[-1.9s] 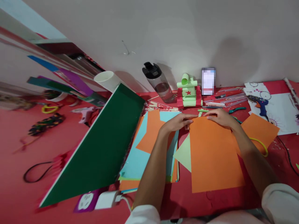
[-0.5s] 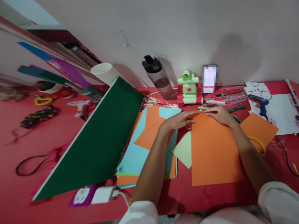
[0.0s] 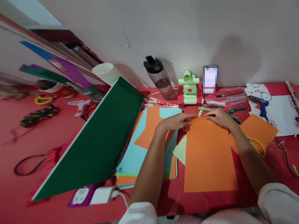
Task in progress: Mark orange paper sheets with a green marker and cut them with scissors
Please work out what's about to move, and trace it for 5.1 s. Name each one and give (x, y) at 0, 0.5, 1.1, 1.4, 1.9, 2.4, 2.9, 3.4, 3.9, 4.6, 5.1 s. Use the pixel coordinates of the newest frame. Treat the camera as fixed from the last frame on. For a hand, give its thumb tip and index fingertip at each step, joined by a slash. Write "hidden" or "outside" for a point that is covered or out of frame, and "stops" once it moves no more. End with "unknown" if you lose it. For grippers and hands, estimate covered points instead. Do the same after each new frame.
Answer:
green marker: (204, 109) (204, 109) (204, 109) (204, 109) (204, 109) (204, 109) (206, 108) (211, 101) (211, 99) (230, 110) (232, 113)
left hand: (193, 124)/(198, 117) (193, 121)/(200, 120) (192, 119)/(198, 120) (192, 118)/(197, 118) (196, 123)/(202, 121) (203, 125)/(207, 121) stops
right hand: (205, 117)/(202, 118) (203, 118)/(199, 120) (205, 117)/(201, 120) (205, 116)/(202, 119) (206, 115)/(205, 117) (215, 110)/(213, 111) (217, 113)/(207, 107) (212, 105)/(210, 107) (212, 102)/(209, 104) (227, 110)/(225, 111) (234, 117)/(228, 114)

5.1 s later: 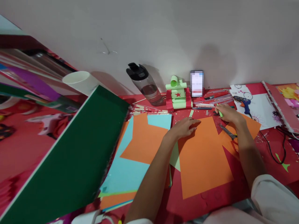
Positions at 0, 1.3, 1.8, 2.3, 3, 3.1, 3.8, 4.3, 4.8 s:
green marker: (220, 113) (210, 115) (210, 114) (210, 115) (210, 115) (211, 115) (211, 115) (210, 115) (212, 113)
right hand: (223, 116)/(218, 114) (204, 119)/(203, 120) (203, 120)/(203, 120) (204, 120)/(203, 121) (204, 120)/(205, 122) (204, 121)/(205, 122) (204, 122)/(205, 123) (204, 122)/(205, 123) (205, 119)/(206, 121)

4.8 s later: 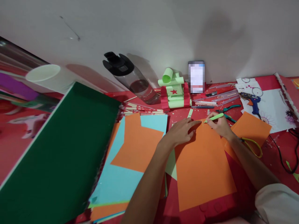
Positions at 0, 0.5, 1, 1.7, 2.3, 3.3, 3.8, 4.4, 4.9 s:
green marker: (215, 117) (214, 117) (214, 116) (212, 141) (208, 144) (208, 146) (208, 145) (209, 144) (212, 144)
left hand: (192, 131)/(199, 122) (193, 131)/(195, 126) (193, 131)/(194, 127) (190, 132)/(194, 128) (164, 124)/(171, 119) (177, 128)/(174, 126) (173, 126)/(178, 124) (172, 127)/(178, 124) (186, 143)/(186, 138)
right hand: (206, 120)/(207, 122) (206, 119)/(206, 120) (206, 118)/(207, 118) (207, 140)/(201, 139) (205, 143)/(198, 143) (205, 145)/(198, 144) (206, 144)/(198, 144) stops

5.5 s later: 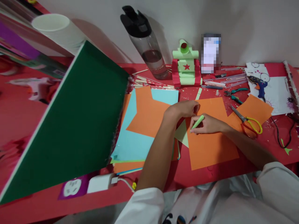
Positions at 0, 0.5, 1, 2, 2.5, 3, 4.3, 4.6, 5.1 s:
green marker: (198, 122) (196, 124) (196, 124) (197, 122) (198, 122) (201, 121) (204, 119) (225, 90) (217, 96)
left hand: (193, 118)/(195, 114) (193, 118)/(194, 114) (193, 118)/(194, 114) (190, 117)/(195, 115) (190, 117)/(195, 115) (190, 117)/(195, 114) (193, 99)/(195, 99) (191, 100)/(194, 101) (192, 99)/(192, 101)
right hand: (191, 134)/(191, 131) (192, 131)/(188, 132) (192, 132)/(189, 132) (196, 131)/(195, 131) (197, 130)/(197, 130) (197, 129)/(197, 129) (199, 128)/(201, 126) (220, 92)/(213, 91) (220, 100)/(212, 97)

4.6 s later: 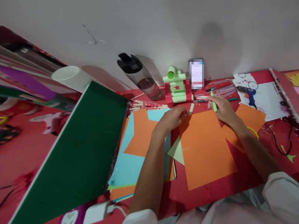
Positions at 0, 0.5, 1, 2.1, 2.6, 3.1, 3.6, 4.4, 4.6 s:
green marker: (214, 103) (210, 107) (210, 104) (210, 107) (213, 106) (211, 108) (209, 112) (207, 110) (207, 110)
left hand: (184, 115)/(187, 115) (185, 115)/(186, 116) (187, 115)/(189, 115) (197, 111)/(197, 111) (182, 123)/(183, 117) (182, 123)/(184, 117) (182, 120)/(185, 119) (180, 118)/(185, 114) (179, 117)/(184, 114)
right hand: (209, 105)/(203, 105) (213, 111)/(205, 109) (211, 109)/(204, 107) (199, 111)/(202, 107) (211, 107)/(206, 107) (209, 109)/(204, 109) (206, 115)/(204, 115) (209, 114)/(203, 113) (209, 114)/(204, 113)

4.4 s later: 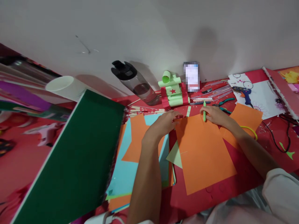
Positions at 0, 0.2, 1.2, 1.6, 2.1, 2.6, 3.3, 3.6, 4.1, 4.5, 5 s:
large orange paper sheet: (204, 154) (204, 153) (207, 153) (208, 151) (212, 149) (209, 155) (207, 158) stops
green marker: (205, 111) (205, 111) (206, 111) (207, 111) (214, 110) (207, 114) (216, 112) (214, 118) stops
small orange paper square: (191, 134) (191, 134) (173, 129) (167, 135) (162, 133) (159, 133) (156, 131) stops
left hand: (177, 121)/(183, 117) (176, 121)/(182, 117) (159, 119)/(153, 120) (156, 123)/(154, 124) (145, 123)/(150, 121) (143, 122)/(147, 120) (191, 122)/(194, 123) (193, 125)/(192, 124) stops
right hand: (206, 115)/(201, 115) (207, 115)/(201, 115) (207, 115)/(203, 116) (209, 114)/(204, 115) (212, 112)/(209, 112) (209, 116)/(204, 118) (207, 112)/(204, 115) (206, 120)/(206, 120) (206, 121)/(209, 123) stops

